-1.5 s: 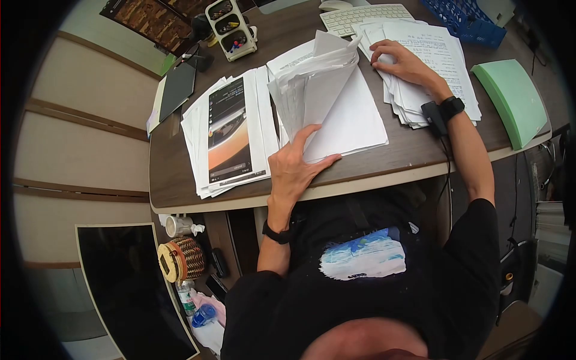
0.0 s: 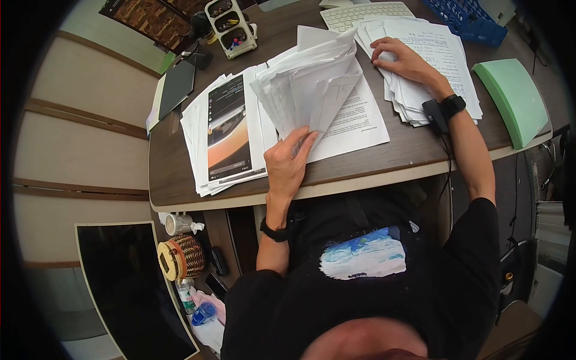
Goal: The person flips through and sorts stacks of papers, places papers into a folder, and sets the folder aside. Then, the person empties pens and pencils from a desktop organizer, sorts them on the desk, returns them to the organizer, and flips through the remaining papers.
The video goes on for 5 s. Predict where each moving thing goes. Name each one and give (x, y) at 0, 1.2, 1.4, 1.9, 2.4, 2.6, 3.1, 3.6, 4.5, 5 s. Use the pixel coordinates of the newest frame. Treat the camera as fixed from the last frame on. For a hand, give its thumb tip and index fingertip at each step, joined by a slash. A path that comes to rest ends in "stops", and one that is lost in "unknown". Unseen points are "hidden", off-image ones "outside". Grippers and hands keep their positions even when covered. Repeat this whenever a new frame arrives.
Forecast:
stack of printed text papers: (324, 99) (320, 98) (315, 97) (319, 97) (324, 97) (319, 96) (315, 96) (324, 95) (296, 83) (320, 81)
left hand: (313, 136)/(307, 130) (305, 135)/(303, 123) (297, 130)/(296, 118) (332, 151)/(309, 124) (326, 143)/(313, 125) (313, 135)/(308, 127) (306, 133)/(299, 126) (326, 147)/(315, 124) (305, 133)/(300, 125) (312, 134)/(292, 109)

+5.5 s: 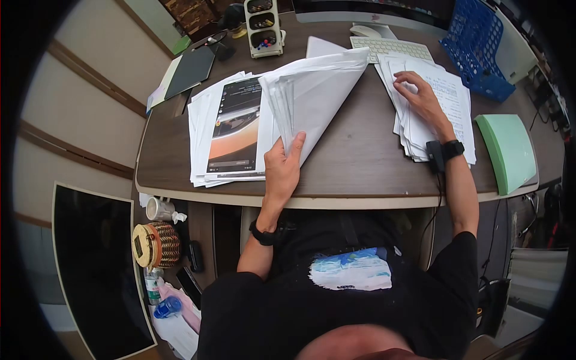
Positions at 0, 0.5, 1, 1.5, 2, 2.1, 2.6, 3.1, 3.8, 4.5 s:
stack of printed text papers: (308, 97) (334, 106) (347, 97) (326, 56) (319, 53) (318, 51) (330, 85) (330, 75) (389, 74) (434, 109)
left hand: (303, 135)/(302, 136) (332, 157)/(331, 145) (314, 136)/(278, 99) (286, 66)/(284, 58) (281, 76)/(281, 66) (279, 77)/(279, 66) (295, 87)/(285, 69) (273, 88)/(259, 67) (345, 67)/(338, 61) (394, 86)/(375, 79)
right hand: (396, 86)/(397, 84) (391, 71)/(373, 97) (388, 105)/(382, 91) (384, 76)/(376, 61) (413, 68)/(391, 62) (411, 65)/(388, 59) (399, 63)/(369, 69) (375, 71)/(363, 63) (430, 55)/(418, 58) (458, 105)/(466, 104)

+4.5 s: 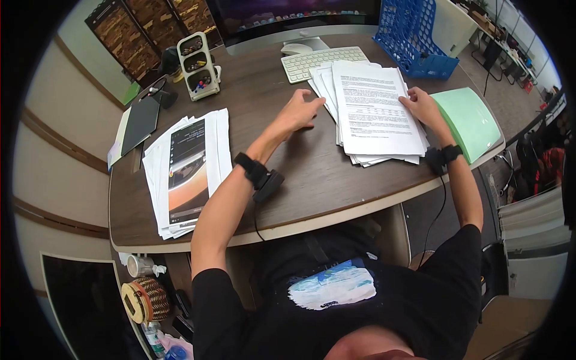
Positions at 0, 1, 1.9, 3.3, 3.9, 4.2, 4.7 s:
stack of printed text papers: (376, 108) (352, 124) (343, 118) (328, 121) (313, 71) (304, 71) (294, 77)
left hand: (327, 99)/(310, 96) (324, 100)/(318, 95) (314, 99)/(308, 88) (291, 74)/(298, 79) (264, 60)/(243, 38) (268, 57)/(233, 29) (262, 50)/(252, 32)
right hand: (400, 97)/(408, 93) (376, 102)/(377, 94) (371, 96)/(366, 97) (355, 79)/(347, 85) (372, 62)/(369, 46) (368, 71)/(369, 53) (347, 47)/(353, 33)

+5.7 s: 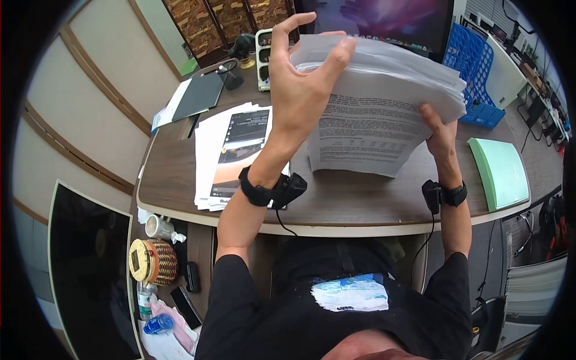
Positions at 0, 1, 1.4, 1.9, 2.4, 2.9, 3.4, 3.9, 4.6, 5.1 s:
stack of printed text papers: (373, 112) (375, 116) (377, 117) (369, 113) (368, 125) (374, 100) (369, 108) (367, 110) (364, 115) (364, 105)
left hand: (354, 46)/(314, 16) (339, 53)/(303, 16) (331, 44)/(302, 15) (346, 95)/(336, 74) (340, 101)/(338, 93) (347, 61)/(344, 63) (336, 54)/(330, 48) (313, 35)/(334, 42) (328, 88)/(322, 74) (338, 96)/(340, 91)
right hand: (418, 105)/(420, 85) (409, 120)/(411, 99) (410, 119)/(415, 76) (405, 102)/(405, 84) (405, 112)/(405, 96) (405, 83)/(394, 74) (413, 81)/(401, 69) (424, 88)/(413, 57) (412, 93)/(411, 67) (388, 108)/(385, 102)

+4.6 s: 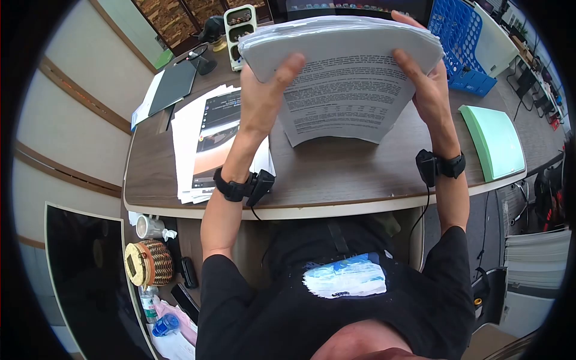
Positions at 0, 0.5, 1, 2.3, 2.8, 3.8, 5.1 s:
stack of printed text papers: (342, 83) (342, 73) (339, 74) (329, 65) (410, 111) (515, 204) (525, 195)
light green folder: (494, 141) (494, 141) (494, 141) (494, 141) (494, 141) (494, 141) (467, 153)
left hand: (295, 56)/(290, 43) (310, 65)/(314, 60) (317, 85)/(314, 75) (326, 103)/(315, 92) (383, 111)/(372, 105) (485, 145)/(494, 128) (447, 125)/(443, 124)
right hand: (396, 55)/(393, 28) (370, 75)/(366, 68) (363, 97)/(359, 88) (371, 109)/(364, 98) (434, 136)/(424, 123) (509, 225)/(509, 220) (513, 217)/(512, 207)

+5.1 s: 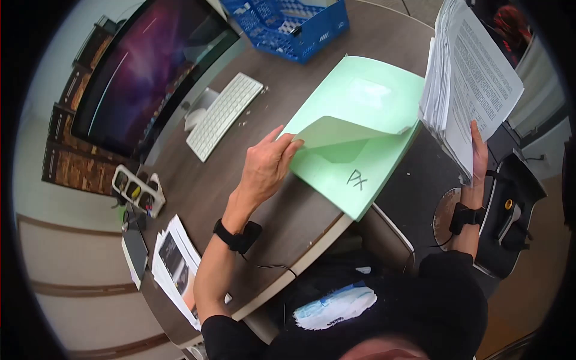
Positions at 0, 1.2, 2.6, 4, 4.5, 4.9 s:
stack of printed text papers: (468, 85) (388, 75) (378, 90) (293, 176) (268, 211) (243, 254)
light green folder: (353, 133) (252, 210) (247, 245) (254, 259) (261, 263) (276, 222)
left hand: (298, 141)/(296, 142) (152, 208)/(161, 197) (229, 288)/(211, 277) (201, 214)/(193, 203) (205, 212)/(197, 200) (208, 212)/(199, 200)
right hand: (473, 124)/(465, 109) (418, 112)/(412, 94) (403, 108)/(400, 99) (326, 159)/(322, 153) (291, 198)/(288, 184) (257, 252)/(254, 231)

